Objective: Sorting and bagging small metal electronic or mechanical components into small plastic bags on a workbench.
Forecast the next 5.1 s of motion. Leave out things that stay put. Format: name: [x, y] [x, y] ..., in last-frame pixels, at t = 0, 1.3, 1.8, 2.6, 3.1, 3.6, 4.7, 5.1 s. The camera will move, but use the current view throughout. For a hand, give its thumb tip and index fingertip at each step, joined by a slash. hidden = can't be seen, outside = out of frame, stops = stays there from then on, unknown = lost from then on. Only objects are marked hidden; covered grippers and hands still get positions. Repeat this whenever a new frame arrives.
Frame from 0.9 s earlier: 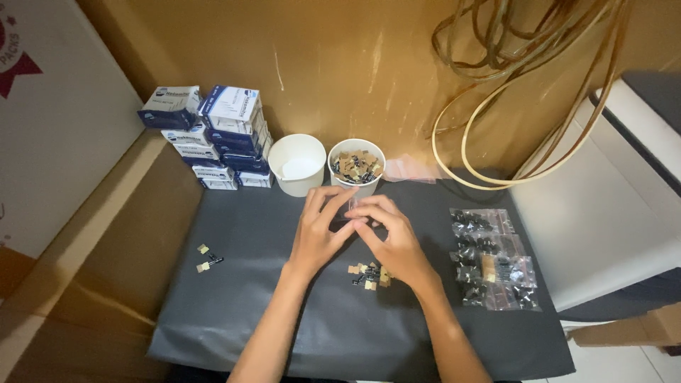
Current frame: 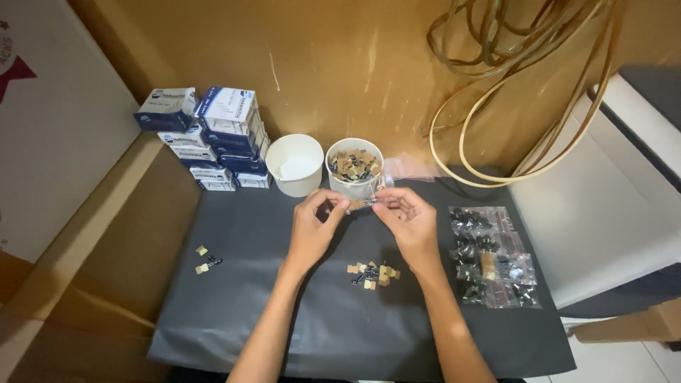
small clear zip bag: [364, 201] [362, 198] [361, 197] [350, 209] [352, 208] [343, 209] stops
small black component with tan paper tab: hidden hidden hidden hidden hidden [368, 267] [361, 210] [355, 209]
left hand: [348, 201]/[345, 202] [343, 197]/[348, 193] [341, 195]/[346, 198] [358, 221]/[358, 189] [364, 220]/[351, 192] [363, 219]/[349, 189] [368, 224]/[356, 190] [368, 226]/[358, 194]
right hand: [373, 205]/[377, 193] [377, 203]/[372, 196] [377, 204]/[368, 193] [351, 217]/[340, 211] [375, 204]/[370, 180] [371, 273]/[370, 267] [371, 206]/[373, 203] [364, 207]/[366, 204]

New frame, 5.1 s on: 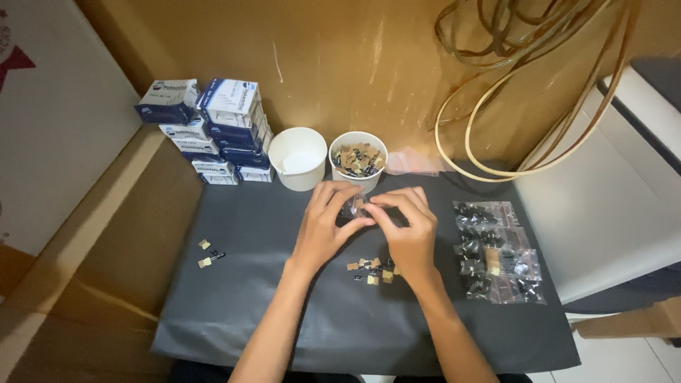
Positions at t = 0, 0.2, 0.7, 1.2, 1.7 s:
right hand: [369, 202]/[371, 200] [367, 203]/[368, 202] [359, 210]/[360, 209] [363, 209]/[355, 211] [353, 213]/[343, 210]

